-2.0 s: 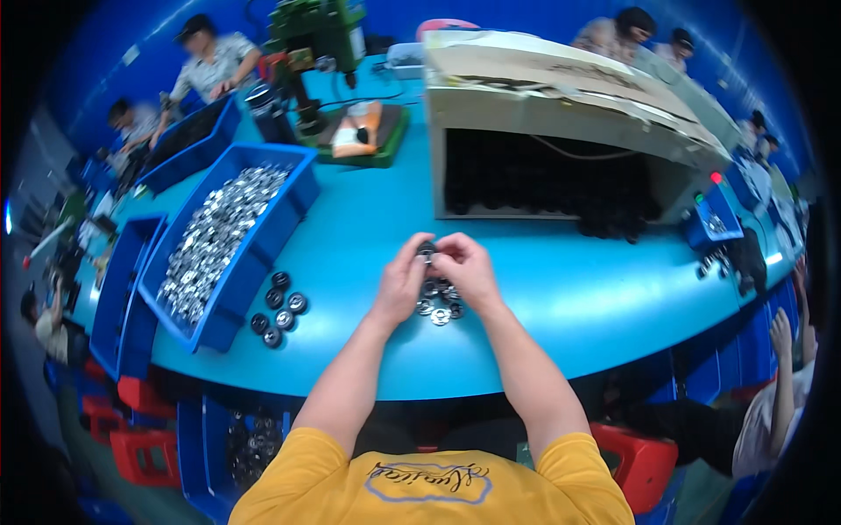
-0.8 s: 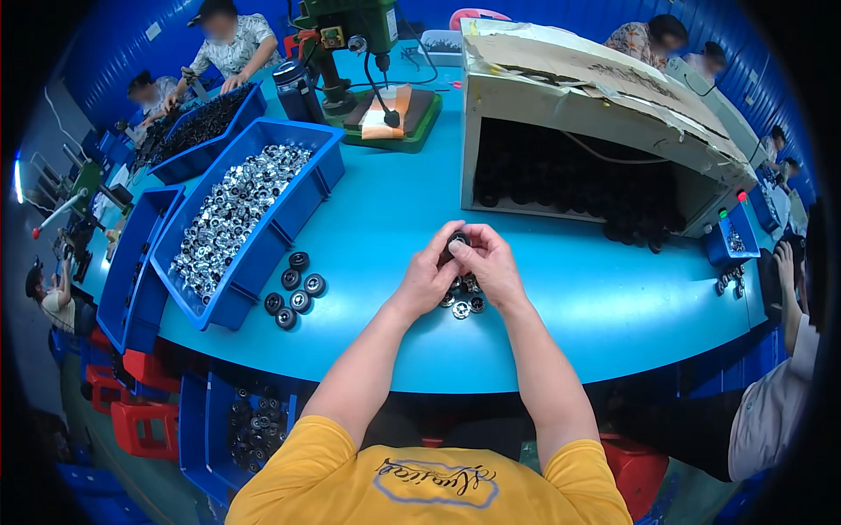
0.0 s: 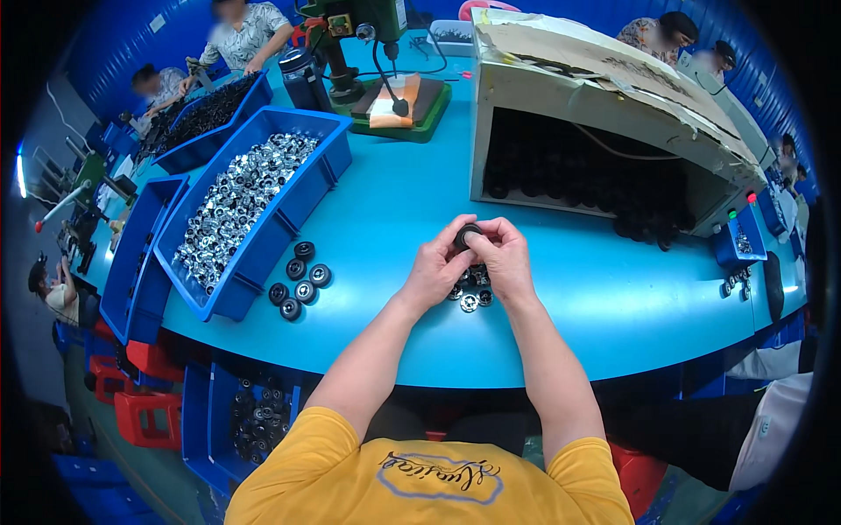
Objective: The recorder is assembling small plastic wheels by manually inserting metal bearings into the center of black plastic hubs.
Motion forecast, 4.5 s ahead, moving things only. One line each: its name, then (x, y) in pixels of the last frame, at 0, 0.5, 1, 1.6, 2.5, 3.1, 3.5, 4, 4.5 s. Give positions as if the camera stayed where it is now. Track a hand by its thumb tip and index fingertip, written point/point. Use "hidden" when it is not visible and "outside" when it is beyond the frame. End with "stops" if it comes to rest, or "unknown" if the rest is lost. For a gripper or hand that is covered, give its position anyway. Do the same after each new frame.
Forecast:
black wheel with metal hub: (469, 238) (461, 230) (457, 233) (461, 230) (461, 240) (427, 228) (315, 239) (335, 235) (335, 235)
left hand: (471, 255)/(470, 219) (467, 248)/(464, 211) (455, 236)/(460, 208) (452, 231)/(464, 216) (463, 254)/(459, 222) (443, 236)/(427, 219) (329, 241)/(311, 229) (319, 248)/(312, 229) (294, 252)/(293, 234)
right hand: (467, 236)/(470, 229) (473, 232)/(465, 223) (466, 234)/(463, 222) (472, 235)/(464, 223) (465, 241)/(458, 228) (498, 217)/(492, 213) (490, 217)/(488, 214) (413, 209)/(409, 184) (552, 298)/(551, 285)

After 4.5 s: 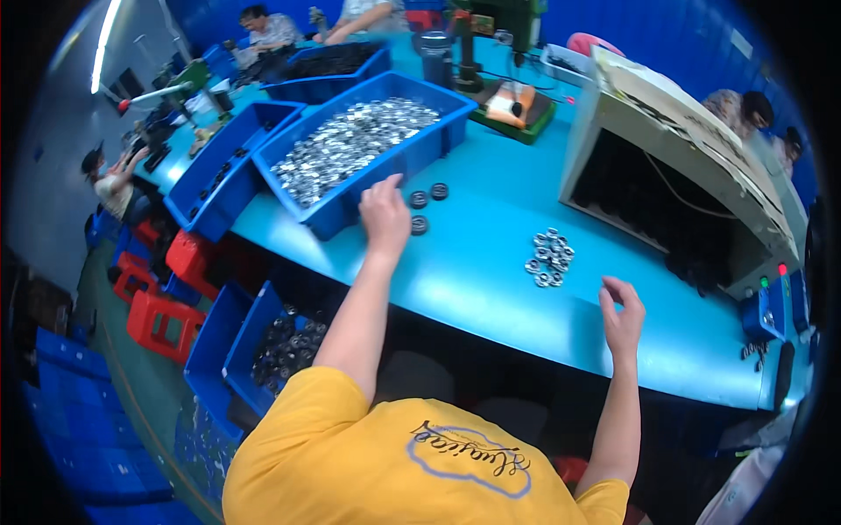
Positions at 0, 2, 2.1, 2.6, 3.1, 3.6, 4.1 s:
handful of black tires: (694, 272) (694, 272) (686, 258) (684, 261) (691, 236) (672, 255) (672, 246)
left hand: (397, 193)/(400, 178) (520, 247)/(523, 224) (520, 247)/(524, 222) (521, 249)/(527, 224) stops
right hand: (602, 292)/(604, 280) (671, 264)/(696, 260) (665, 261)/(687, 256) (676, 266)/(691, 262) (678, 224)/(689, 223) (649, 261)/(664, 248) (654, 251)/(659, 243)

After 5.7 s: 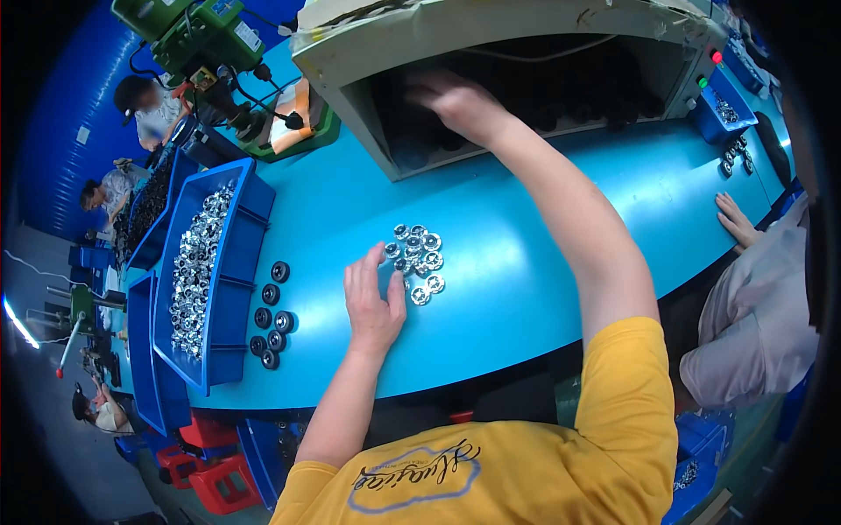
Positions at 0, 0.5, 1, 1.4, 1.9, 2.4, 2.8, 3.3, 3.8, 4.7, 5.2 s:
black wheel tire: hidden hidden hidden hidden hidden (515, 177) (515, 177) (499, 184) (400, 214) (384, 215) (384, 230)
black wheel tire: hidden hidden hidden hidden (484, 172) (469, 179) stops
left hand: (392, 275)/(381, 245) (388, 281)/(374, 252) (400, 284)/(388, 253) (394, 280)/(383, 250) (395, 274)/(383, 249) (385, 274)/(373, 250) (383, 271)/(373, 249) (380, 275)/(371, 252) (380, 247)/(364, 224) (383, 227)/(386, 224) (383, 240)/(388, 243)
right hand: (427, 105)/(411, 97) (373, 68)/(372, 56) (379, 59)/(383, 41) (373, 67)/(379, 39) (490, 186)/(481, 158) (535, 166)/(537, 153) (560, 151)/(560, 139) (497, 188)/(494, 175) (400, 219)/(399, 202) (398, 233)/(391, 219) (391, 245)/(395, 240)

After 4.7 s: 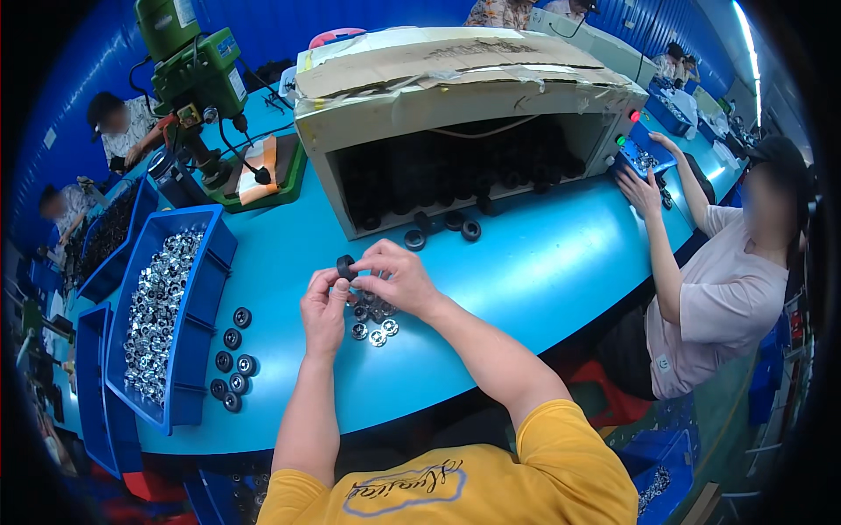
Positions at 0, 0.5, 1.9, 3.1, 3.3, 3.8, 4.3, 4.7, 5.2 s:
black wheel tire: (347, 268) (348, 280) (354, 275) (344, 278) (347, 279) (356, 279) (351, 282) (349, 286) (356, 280)
shiny metal hub: hidden hidden hidden (378, 264) (377, 266) (364, 283) (355, 287) (353, 290) (356, 280)
left hand: (346, 278)/(347, 276) (347, 288)/(350, 292) (355, 285)/(353, 280) (328, 281)/(342, 275) (330, 280)/(340, 273) (348, 284)/(352, 268) (355, 286)/(351, 268) (352, 286)/(348, 272) (361, 288)/(353, 261)
right hand: (359, 284)/(353, 271) (354, 293)/(357, 289) (364, 276)/(367, 276) (377, 271)/(374, 258) (377, 272)/(373, 259) (369, 286)/(367, 274) (361, 287)/(358, 269) (356, 290)/(357, 275) (359, 283)/(357, 269)

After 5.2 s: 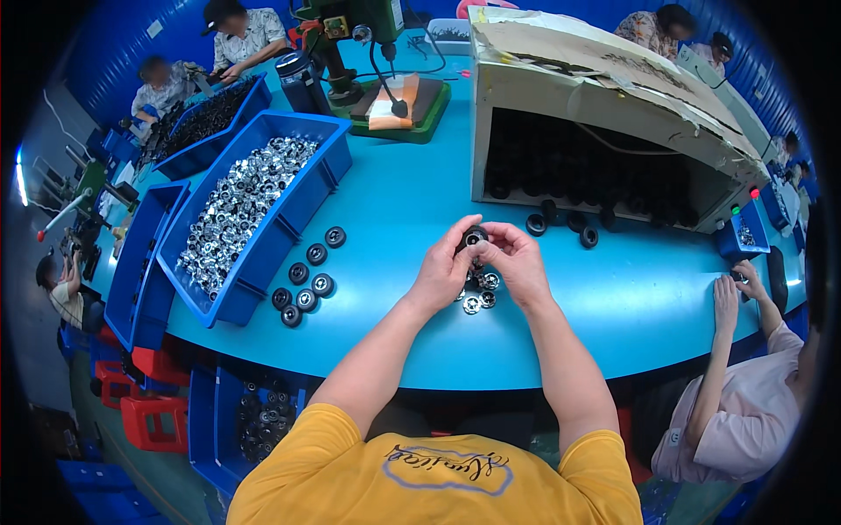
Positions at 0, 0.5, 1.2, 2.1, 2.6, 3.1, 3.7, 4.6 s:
black wheel tire: (474, 240) (485, 247) (475, 245) (458, 245) (474, 241) stops

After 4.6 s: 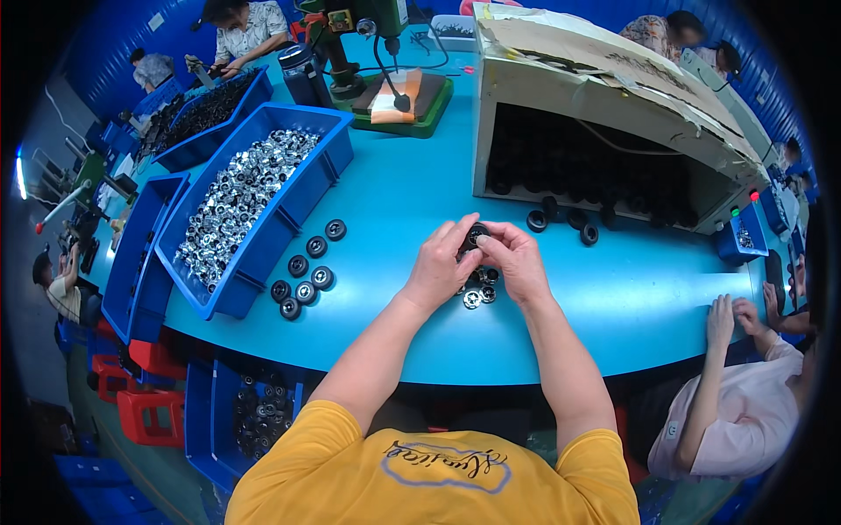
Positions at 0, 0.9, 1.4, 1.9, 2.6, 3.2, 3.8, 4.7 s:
black wheel tire: (476, 238) (475, 237) (484, 238) (447, 213) (437, 215) (339, 249) (330, 257) (330, 257)
shiny metal hub: (478, 239) (483, 237) (485, 236) (448, 213) (437, 215) (380, 236) (330, 256) (330, 256)
black wheel tire: (589, 235) (589, 235) (589, 235) (589, 235) (589, 235) (589, 235) (587, 229) (470, 227)
left hand: (477, 253)/(475, 217) (469, 234)/(468, 235) (485, 256)/(482, 221) (461, 233)/(443, 201) (450, 228)/(432, 203) (349, 260)/(332, 238) (422, 248)/(424, 230) (465, 243)/(463, 235)
right hand: (481, 238)/(475, 225) (482, 237)/(476, 229) (496, 225)/(483, 222) (515, 217)/(510, 210) (510, 218)/(507, 212) (519, 210)/(515, 203) (591, 244)/(599, 234) (473, 236)/(470, 238)

